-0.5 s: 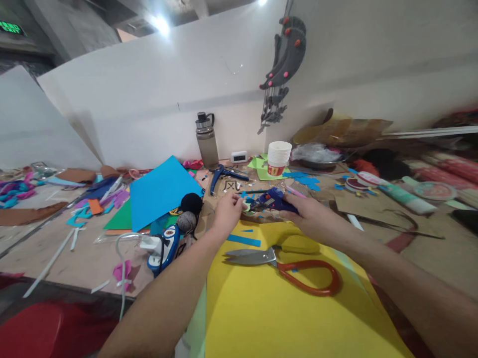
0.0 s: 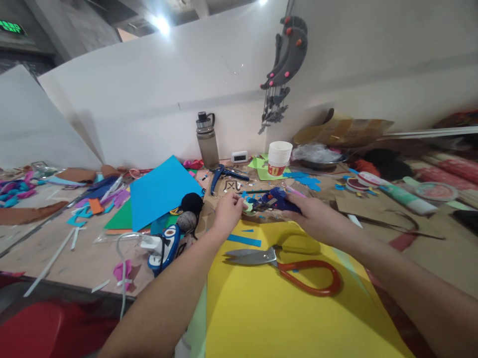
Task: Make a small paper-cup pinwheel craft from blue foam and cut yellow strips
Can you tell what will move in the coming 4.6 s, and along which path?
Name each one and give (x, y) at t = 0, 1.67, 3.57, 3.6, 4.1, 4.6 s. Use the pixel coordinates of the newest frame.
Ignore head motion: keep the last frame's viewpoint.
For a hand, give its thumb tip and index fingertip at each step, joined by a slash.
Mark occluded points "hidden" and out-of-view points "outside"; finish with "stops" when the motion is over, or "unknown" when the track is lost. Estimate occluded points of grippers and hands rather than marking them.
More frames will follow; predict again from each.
dark blue hot glue gun: (276, 200) (287, 198) (386, 195) (385, 203) stops
left hand: (243, 200)/(242, 202) (244, 199)/(243, 202) (253, 205)/(245, 213) (253, 206)/(245, 214) (258, 210)/(248, 215) (242, 201)/(238, 204)
right hand: (283, 209)/(282, 206) (283, 206)/(280, 206) (341, 183)/(345, 178) (341, 183)/(345, 178) (253, 216)/(253, 201) (255, 214)/(252, 204)

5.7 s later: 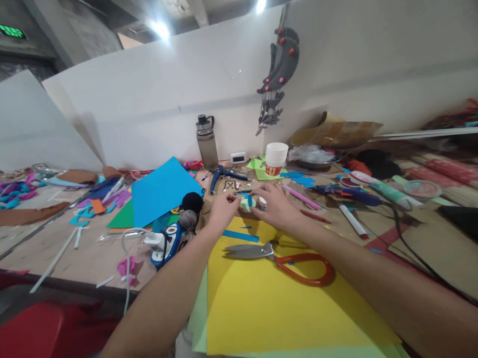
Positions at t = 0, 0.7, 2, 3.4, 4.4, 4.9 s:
scissors with orange and yellow handles: (273, 254) (273, 254) (283, 214) (264, 201) (270, 205) (275, 244)
short blue foam strip: hidden (240, 196) (246, 198) (227, 195) (236, 198) (242, 199)
left hand: (240, 198)/(238, 203) (242, 191)/(237, 194) (249, 199)/(241, 199) (229, 189)/(227, 190) (238, 195)/(233, 194) (247, 198)/(241, 203)
right hand: (253, 207)/(250, 197) (284, 233)/(272, 225) (283, 229)/(285, 230) (263, 208)/(266, 215) (266, 212)/(280, 222) (277, 239)/(273, 233)

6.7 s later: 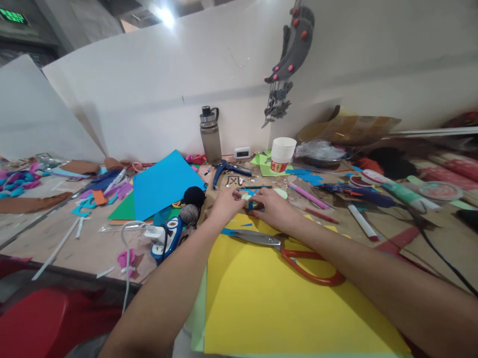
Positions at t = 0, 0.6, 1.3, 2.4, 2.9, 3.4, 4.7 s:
pale green paper disc: (249, 200) (249, 200) (250, 200) (249, 198) (250, 201) (250, 199) (255, 183)
short blue foam strip: (250, 205) (251, 205) (252, 205) (250, 206) (251, 206) (251, 206) (257, 193)
left hand: (244, 201)/(242, 199) (248, 204)/(242, 197) (246, 198)/(242, 198) (244, 201)/(244, 201) (244, 200)/(244, 200) (246, 208)/(251, 197) (258, 195)/(248, 176)
right hand: (251, 211)/(249, 205) (249, 211)/(248, 206) (257, 207)/(248, 198) (260, 207)/(252, 207) (261, 203)/(252, 202) (259, 208)/(252, 195) (264, 192)/(259, 177)

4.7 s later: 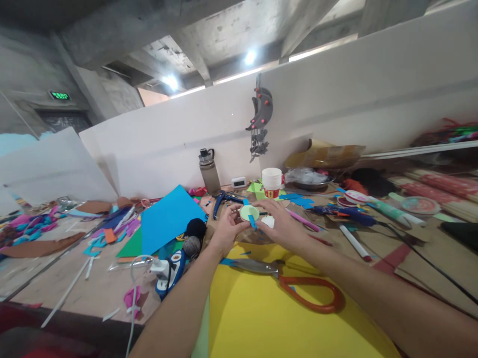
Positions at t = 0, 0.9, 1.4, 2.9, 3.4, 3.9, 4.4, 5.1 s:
left hand: (252, 223)/(243, 206) (252, 219)/(242, 211) (254, 221)/(247, 213) (253, 224)/(248, 217) (247, 221)/(243, 216) (249, 220)/(245, 216) (249, 221)/(245, 217) (258, 225)/(250, 220)
right hand: (258, 221)/(252, 207) (254, 224)/(252, 208) (255, 222)/(253, 209) (254, 219)/(253, 213) (257, 221)/(251, 214) (257, 223)/(249, 219) (256, 224)/(248, 220) (256, 218)/(256, 211)

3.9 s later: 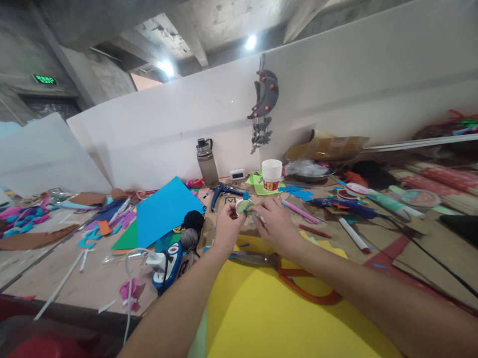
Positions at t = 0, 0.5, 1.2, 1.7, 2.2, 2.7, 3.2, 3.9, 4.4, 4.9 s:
pale green paper disc: (243, 208) (244, 207) (250, 213) (255, 216) (252, 212) (250, 212) (239, 206) (243, 208) (244, 207) (247, 214)
short blue foam strip: hidden hidden (252, 220) (257, 225) (256, 222) (255, 220) (244, 212) (251, 214) (251, 214) (252, 221)
left hand: (247, 213)/(243, 208) (247, 213)/(243, 209) (257, 217)/(249, 213) (256, 217)/(251, 218) (254, 216)/(249, 215) (255, 216)/(251, 213) (242, 211)/(239, 211) (250, 211)/(244, 208) (250, 211)/(244, 208) (251, 214)/(247, 214)
right hand: (256, 215)/(248, 212) (255, 217)/(247, 213) (255, 210)/(255, 203) (257, 211)/(255, 211) (255, 210)/(253, 210) (254, 211)/(254, 211) (252, 211)/(255, 214) (252, 214)/(259, 220) (253, 214)/(261, 221) (254, 207)/(253, 210)

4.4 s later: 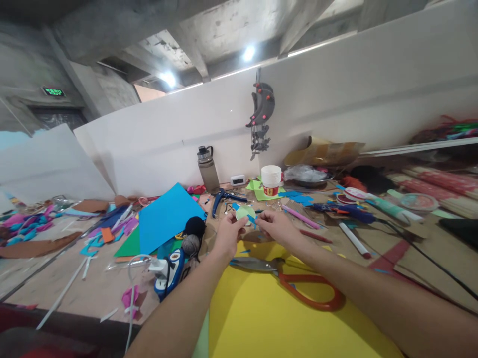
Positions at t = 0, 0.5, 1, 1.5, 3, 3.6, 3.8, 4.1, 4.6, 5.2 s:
pale green paper disc: (245, 213) (248, 220) (252, 221) (255, 222) (248, 217) (245, 221) (247, 223) (242, 217) (242, 221) (250, 222)
short blue foam strip: (252, 220) (253, 227) (258, 229) (259, 231) (251, 224) (248, 229) (248, 230) (245, 223) (246, 228) (252, 227)
left hand: (251, 217)/(245, 214) (252, 220)/(248, 219) (260, 224)/(254, 223) (258, 221)/(254, 224) (246, 216)/(245, 218) (246, 218)/(241, 223) (246, 220)/(243, 223) (241, 216)/(237, 218) (243, 219)/(236, 221) (248, 219)/(244, 222)
right hand: (254, 219)/(262, 226) (254, 212)/(253, 215) (256, 219)/(260, 222) (256, 218)/(258, 221) (262, 209)/(260, 210) (269, 203)/(264, 202) (272, 203)/(267, 202) (271, 208)/(267, 210) (266, 220)/(261, 218) (257, 227)/(252, 220)

